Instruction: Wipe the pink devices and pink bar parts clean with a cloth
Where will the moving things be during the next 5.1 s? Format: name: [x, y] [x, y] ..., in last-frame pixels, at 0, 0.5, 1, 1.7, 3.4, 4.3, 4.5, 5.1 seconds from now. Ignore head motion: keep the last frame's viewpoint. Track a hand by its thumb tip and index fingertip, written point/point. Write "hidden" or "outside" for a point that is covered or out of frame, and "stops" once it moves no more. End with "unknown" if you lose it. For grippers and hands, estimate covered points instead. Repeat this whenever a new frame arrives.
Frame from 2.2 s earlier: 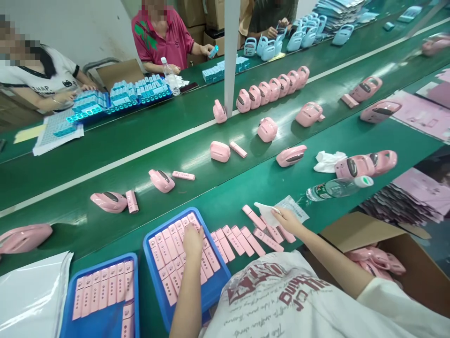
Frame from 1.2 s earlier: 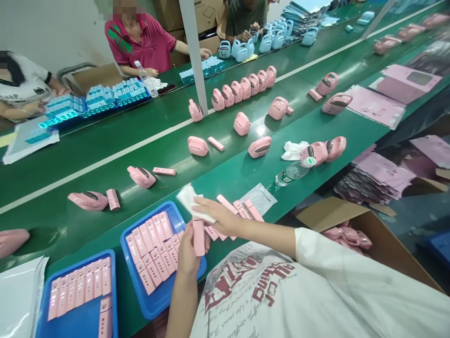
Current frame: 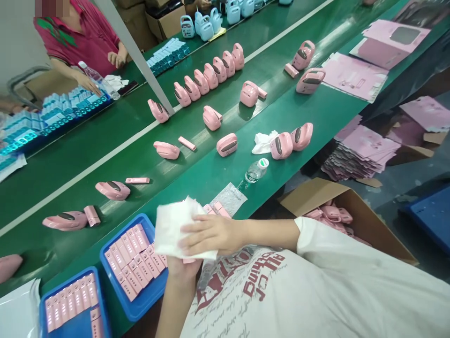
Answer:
white wiping cloth: [179, 230] [218, 191] [161, 232] [158, 254] [173, 231] [216, 187] [216, 188] [172, 211]
pink bar part: [188, 258] [191, 223] [120, 272] [80, 296] hidden [205, 194] [201, 198] [201, 198]
pink bar part: hidden hidden hidden hidden hidden [160, 255] [162, 252] [168, 248]
left hand: [171, 227]/[188, 225] [181, 216]/[196, 209] [127, 255]/[147, 245] [80, 290]/[113, 261] unknown
right hand: [205, 248]/[185, 249] [227, 177]/[215, 183] [162, 223]/[159, 225] [153, 238]/[157, 239] [179, 231]/[171, 231] [212, 188]/[213, 190] [217, 186]/[216, 187] [182, 216]/[175, 213]

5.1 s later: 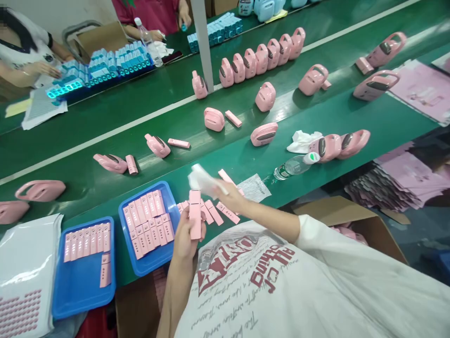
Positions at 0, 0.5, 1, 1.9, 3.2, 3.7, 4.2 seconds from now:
white wiping cloth: [204, 180] [234, 162] [223, 160] [240, 173] [223, 167] [200, 193] [225, 192]
pink bar part: [195, 214] [196, 210] [204, 202] [221, 189] hidden hidden hidden
pink bar part: [158, 202] [158, 202] [158, 202] hidden [202, 197] [204, 219] [229, 203]
left hand: [190, 217]/[196, 210] [203, 217]/[204, 207] [203, 206]/[198, 194] unknown
right hand: [214, 186]/[205, 184] [243, 151]/[235, 153] [238, 160]/[224, 162] [252, 162]/[244, 164] [233, 178]/[217, 168] [219, 208]/[201, 199] [221, 194]/[224, 197]

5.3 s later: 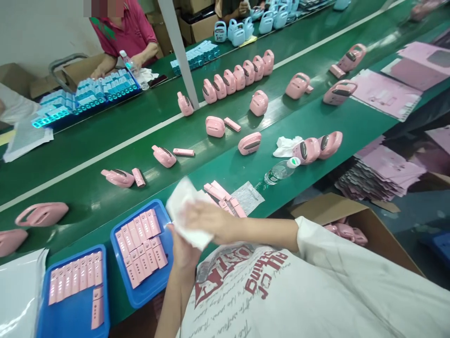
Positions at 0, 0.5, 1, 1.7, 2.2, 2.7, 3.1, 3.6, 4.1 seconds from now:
white wiping cloth: [187, 210] [214, 180] [195, 238] [191, 224] [215, 193] [213, 226] [232, 203] [227, 209] [224, 214]
pink bar part: hidden [195, 220] [188, 208] [192, 211] [196, 214] [202, 214] [202, 215] [195, 227] hidden
left hand: [172, 222]/[199, 216] [193, 221]/[205, 214] [181, 211]/[202, 212] unknown
right hand: [199, 236]/[184, 229] [223, 169]/[210, 170] [218, 232]/[203, 238] [208, 252]/[188, 244] [221, 184]/[209, 186] [225, 209]/[218, 218] [239, 192]/[234, 200] [231, 199]/[229, 206] [228, 199]/[227, 207]

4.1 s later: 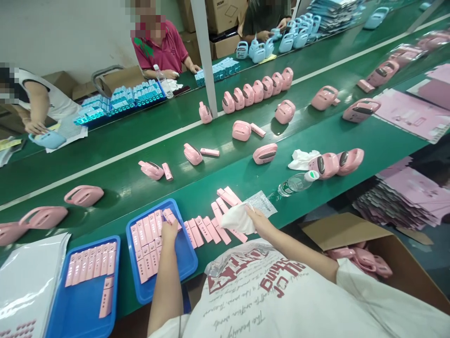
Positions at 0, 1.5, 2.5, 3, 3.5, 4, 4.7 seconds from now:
white wiping cloth: [238, 219] [205, 248] [221, 199] [231, 184] [225, 200] [233, 208] [227, 204]
pink bar part: [171, 219] hidden [214, 229] [210, 222] [213, 220] [207, 206] [207, 206]
pink bar part: hidden [163, 221] [163, 221] [163, 221] [163, 221] [163, 221] [175, 233]
right hand: [243, 205]/[241, 213] [218, 252]/[198, 258] [230, 225]/[207, 211] [240, 186]/[219, 177] [226, 207]/[216, 206] [233, 196]/[233, 203] [230, 192]/[227, 195]

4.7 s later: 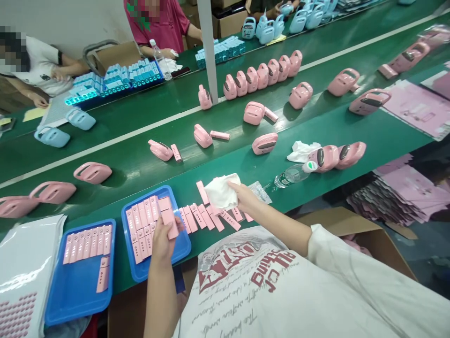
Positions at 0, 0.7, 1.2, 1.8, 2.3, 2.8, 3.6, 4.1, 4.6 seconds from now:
white wiping cloth: [221, 192] [191, 210] [219, 178] [227, 175] [234, 178] [232, 185] [229, 179] [243, 185] [244, 182]
pink bar part: [168, 218] [180, 212] [194, 206] [185, 196] [201, 192] stops
pink bar part: hidden hidden [160, 205] [160, 205] [160, 205] [184, 207] [212, 216] [185, 197] [186, 196]
left hand: [172, 220]/[172, 216] [160, 210]/[194, 198] [193, 211]/[198, 200] [192, 199]/[186, 193] [199, 186]/[198, 185] [185, 205]/[184, 205] [204, 211]/[212, 212] [189, 195]/[186, 194] [189, 191]/[186, 192]
right hand: [225, 180]/[222, 183] [201, 224]/[184, 226] [229, 165]/[213, 163] [232, 169]/[221, 171] [240, 169]/[233, 174] [236, 175]/[235, 177] [237, 169]/[223, 167] [248, 179]/[238, 178] [254, 173]/[244, 176]

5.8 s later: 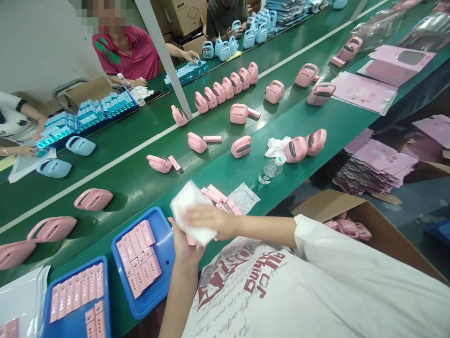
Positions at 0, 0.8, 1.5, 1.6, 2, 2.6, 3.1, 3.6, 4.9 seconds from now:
white wiping cloth: [192, 211] [209, 210] [218, 200] [215, 201] [185, 200] [216, 206] [205, 194] [183, 220] [180, 183]
pink bar part: [191, 237] [182, 213] [185, 212] [185, 212] hidden hidden hidden hidden hidden
pink speaker with handle: [94, 199] [94, 199] [74, 192] [76, 191] [100, 202] [182, 214] hidden hidden hidden
left hand: [175, 213]/[200, 212] [188, 214]/[184, 212] [104, 199]/[103, 197] [106, 201]/[108, 199] [158, 216]/[158, 215] [152, 225]/[158, 213] [194, 228]/[154, 216] [194, 227]/[152, 213] [186, 222]/[165, 206]
right hand: [198, 238]/[180, 229] [210, 197]/[208, 200] [221, 189]/[220, 190] [218, 190]/[218, 191] [186, 195]/[176, 212] [209, 212]/[192, 211] [208, 212]/[190, 197] [194, 241]/[171, 226] [190, 208]/[175, 198]

